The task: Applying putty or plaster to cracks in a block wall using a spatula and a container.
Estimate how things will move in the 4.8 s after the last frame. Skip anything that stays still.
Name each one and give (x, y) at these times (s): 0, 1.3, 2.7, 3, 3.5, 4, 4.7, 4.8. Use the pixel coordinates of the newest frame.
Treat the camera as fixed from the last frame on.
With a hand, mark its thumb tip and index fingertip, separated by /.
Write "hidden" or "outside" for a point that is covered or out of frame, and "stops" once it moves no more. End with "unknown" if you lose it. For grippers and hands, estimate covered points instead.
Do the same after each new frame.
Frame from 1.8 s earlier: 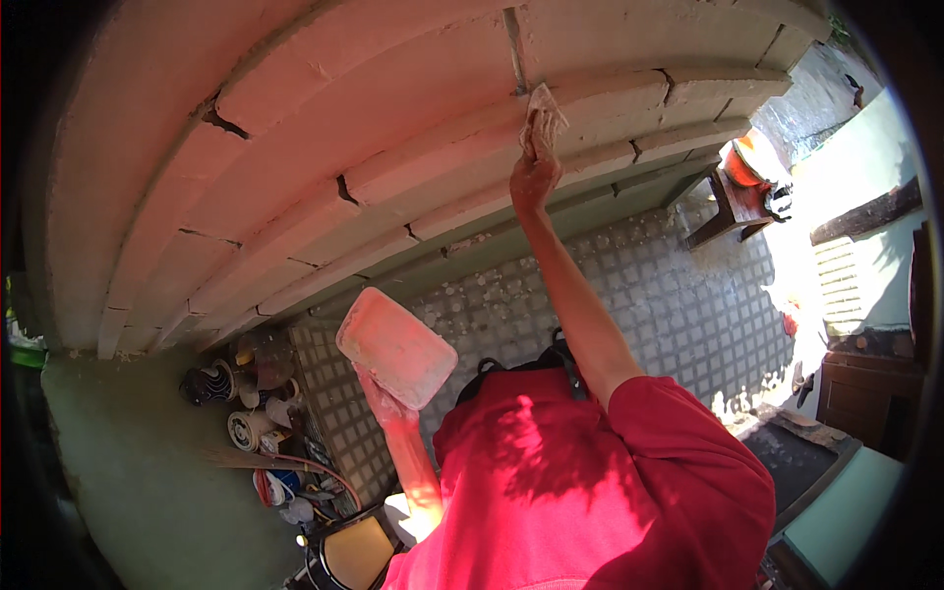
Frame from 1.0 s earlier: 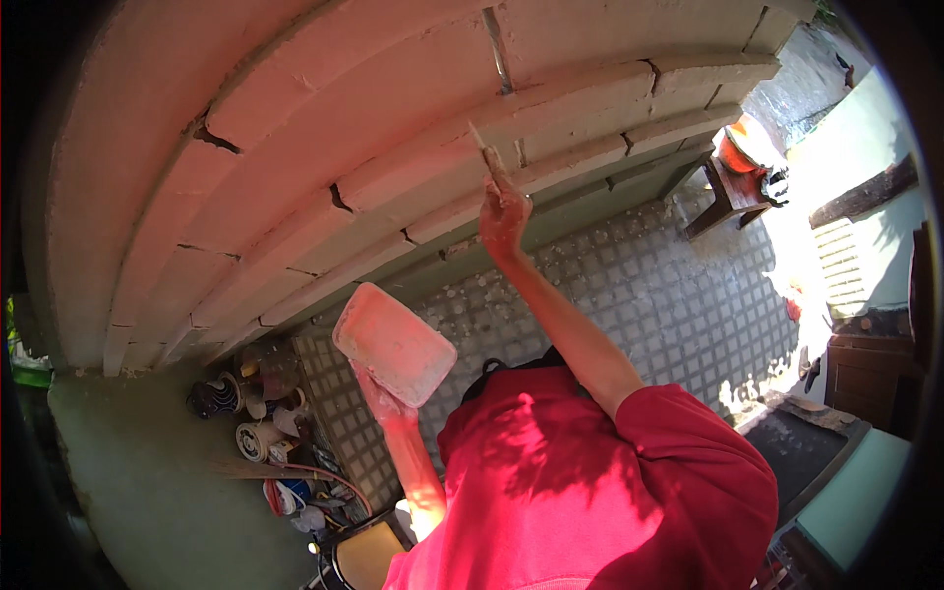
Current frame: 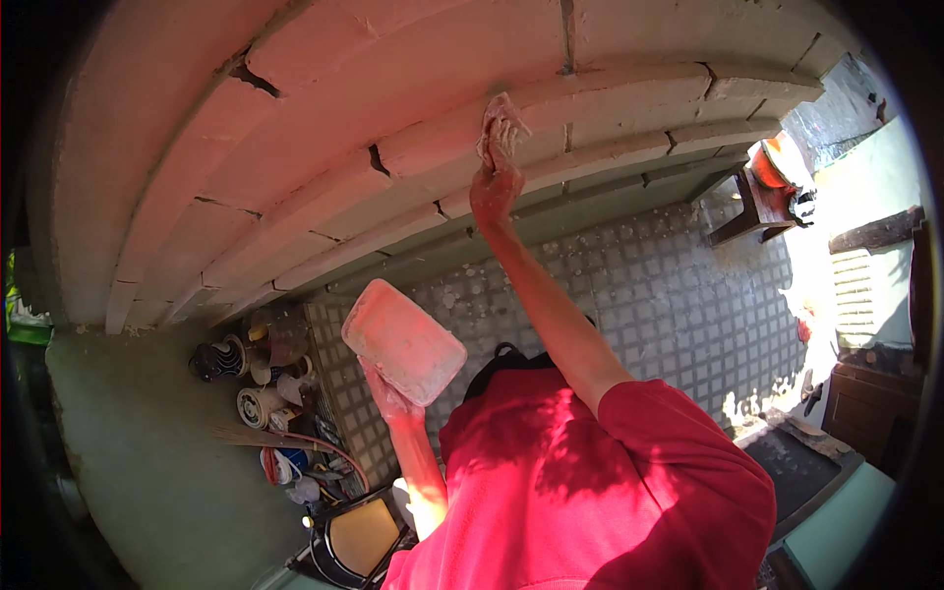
rectangular plastic putty container: (404, 342) (399, 324) (382, 336) (380, 340) (384, 338) (401, 337) (416, 328) (421, 319)
putty-covered spatula: (503, 121) (474, 148) (495, 158) (446, 160) (460, 153) (472, 144) (473, 184) (480, 181)
left hand: (359, 358)/(376, 330) (353, 339)/(371, 313) (337, 349)/(357, 325) (338, 352)/(357, 330) (341, 351)/(359, 328) (355, 353)/(372, 327) (368, 345)/(384, 321) (370, 335)/(391, 310)
right hand: (498, 157)/(502, 128) (488, 179)/(485, 146) (474, 189)/(475, 156) (453, 191)/(449, 161) (468, 182)/(463, 152) (481, 184)/(473, 152) (477, 210)/(475, 192) (484, 223)/(483, 198)

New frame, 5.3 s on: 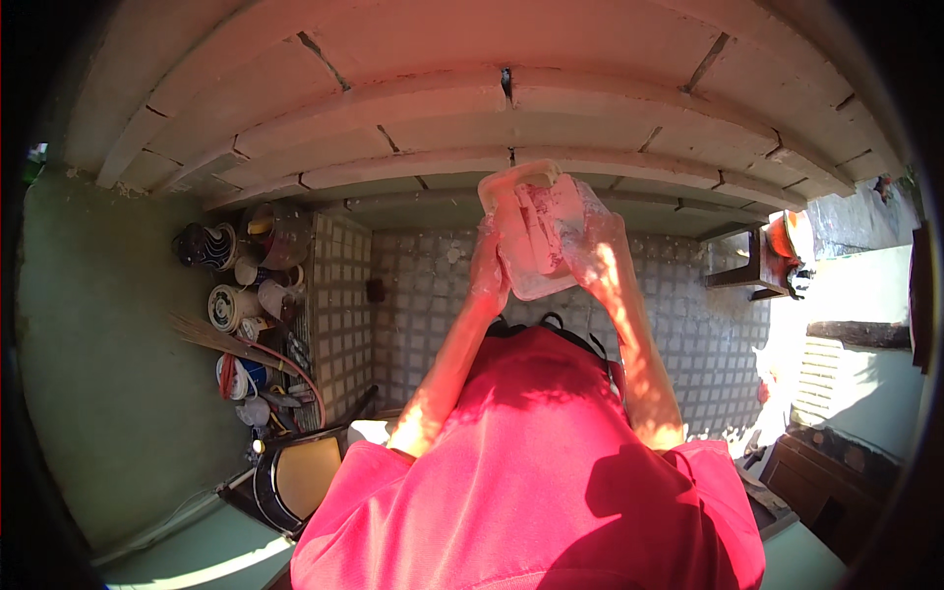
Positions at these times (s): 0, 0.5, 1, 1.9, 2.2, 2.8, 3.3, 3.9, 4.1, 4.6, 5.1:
rectangular plastic putty container: (528, 229) (537, 237) (533, 239) (480, 246) (462, 249) (449, 257) (438, 264) (424, 271) (422, 272) (402, 281) (405, 284)
putty-covered spatula: (549, 221) (543, 230) (569, 232) (615, 138) (585, 131) (535, 124) (573, 146) (527, 132) (615, 131) (604, 134) (615, 133)
right hand: (565, 235)/(570, 224) (546, 235)/(544, 205) (582, 238)/(579, 212) (618, 153)/(624, 141) (573, 140)/(584, 121) (520, 146)/(528, 119) (567, 165)/(580, 137) (529, 161)/(541, 129) (588, 152)/(612, 124) (581, 155)/(600, 126) (597, 158)/(615, 130)

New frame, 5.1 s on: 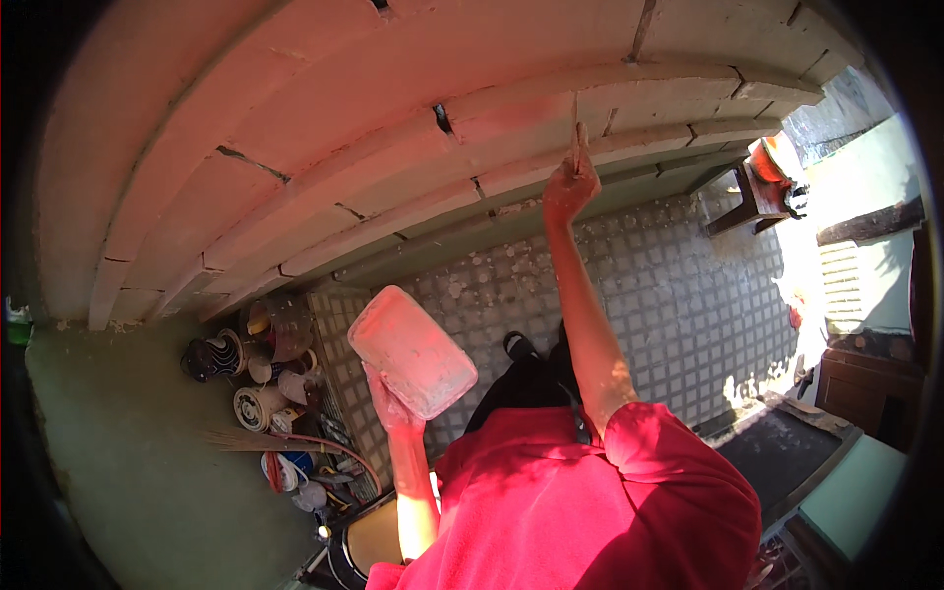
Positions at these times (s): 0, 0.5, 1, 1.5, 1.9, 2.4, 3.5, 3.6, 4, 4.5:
rectangular plastic putty container: (413, 353) (426, 352) (439, 352) (454, 352) (427, 349) (396, 346) (370, 351) stops
putty-covered spatula: (577, 133) (584, 130) (599, 124) (581, 129) (512, 135) (491, 135) (502, 138) (485, 152) (579, 109) (482, 137)
right hand: (567, 165)/(575, 129) (573, 161)/(586, 125) (588, 158)/(594, 120) (581, 161)/(584, 125) (509, 170)/(507, 137) (480, 171)/(479, 141) (495, 171)/(500, 140) (484, 184)/(485, 155) (571, 139)/(571, 115) (500, 165)/(488, 143)

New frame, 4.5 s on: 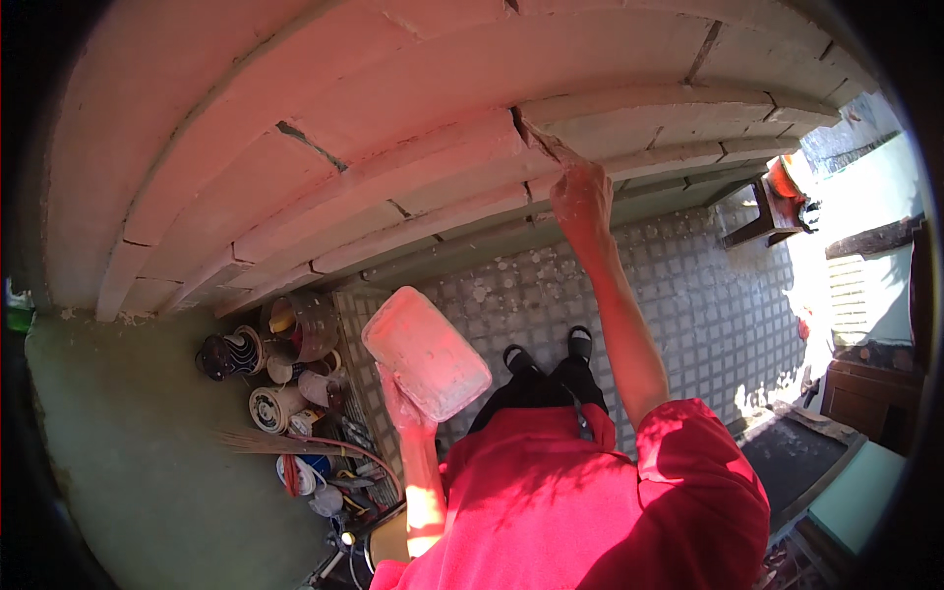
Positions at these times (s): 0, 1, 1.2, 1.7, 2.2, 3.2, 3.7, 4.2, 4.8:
putty-covered spatula: (550, 145) (572, 142) (590, 167) (555, 113) (568, 132) (590, 142) (574, 135) (594, 141) (567, 146)
right hand: (567, 173)/(556, 150) (591, 170)/(562, 140) (603, 192)/(580, 159) (587, 129)/(569, 110) (602, 141)/(583, 127) (570, 168)/(582, 139) (561, 163)/(569, 136) (581, 168)/(589, 142) (565, 178)/(569, 150)

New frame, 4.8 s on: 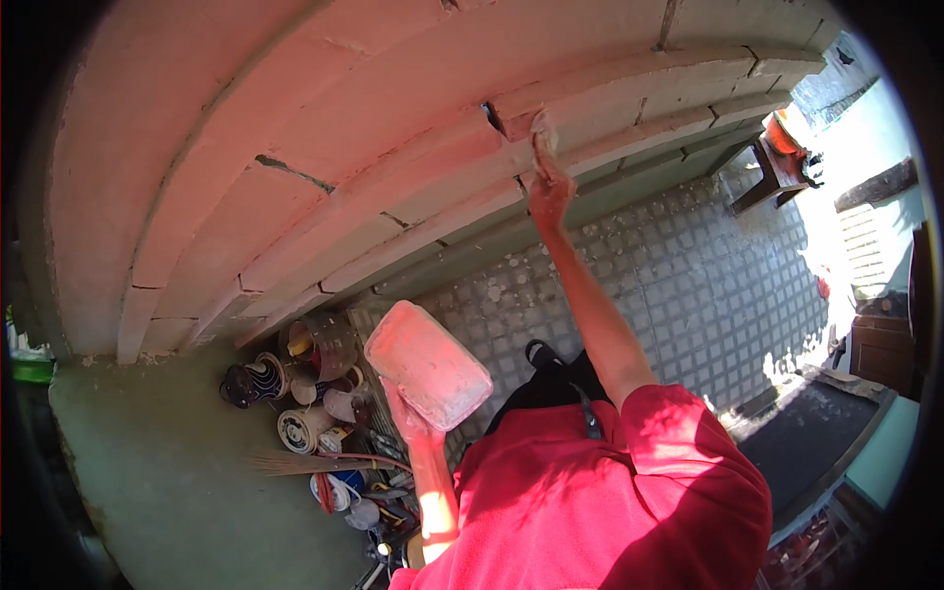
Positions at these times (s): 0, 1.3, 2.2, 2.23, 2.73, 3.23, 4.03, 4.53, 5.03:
rectangular plastic putty container: (429, 366) (423, 373) (443, 373) (444, 373) (456, 374) (433, 378) (396, 351) (402, 354) (408, 365)
putty-covered spatula: (537, 136) (553, 121) (483, 174) (489, 171) (495, 155) (478, 147) (444, 250) (391, 356) (379, 380)
right hand: (542, 168)/(539, 139) (540, 157)/(541, 123) (510, 187)/(500, 163) (504, 194)/(493, 171) (507, 192)/(497, 166) (474, 189)/(467, 159) (458, 263)/(456, 245) (389, 360)/(388, 332) (385, 376)/(381, 355)

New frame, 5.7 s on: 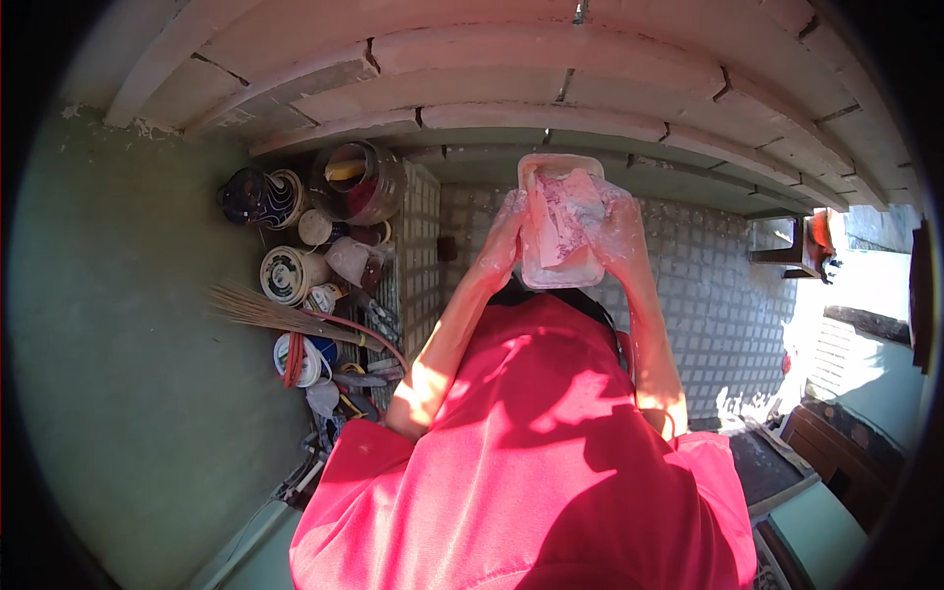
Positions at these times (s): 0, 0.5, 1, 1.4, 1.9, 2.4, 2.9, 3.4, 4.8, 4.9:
rectangular plastic putty container: (561, 221) (575, 200) (616, 186) (629, 186) (581, 164) (525, 197) (507, 202) (506, 206) (489, 206) (487, 208)
putty-covered spatula: (568, 214) (622, 202) (654, 178) (659, 183) (698, 123) (673, 95) (625, 94) (657, 94) (653, 97) (644, 104)
left hand: (518, 195)/(536, 192) (536, 177)/(551, 173) (582, 162)/(595, 157) (594, 168)/(603, 165) (539, 153)/(553, 145) (480, 195)/(492, 181) (461, 201)/(477, 185) (460, 202)/(474, 186) (442, 203)/(455, 188) (439, 205)/(452, 189)
right hand: (576, 212)/(575, 193) (633, 200)/(628, 179) (663, 181)/(653, 151) (670, 189)/(666, 156) (702, 137)/(702, 126) (649, 100)/(666, 90) (612, 115)/(625, 95) (638, 103)/(655, 83) (635, 105)/(654, 88) (627, 114)/(646, 98)

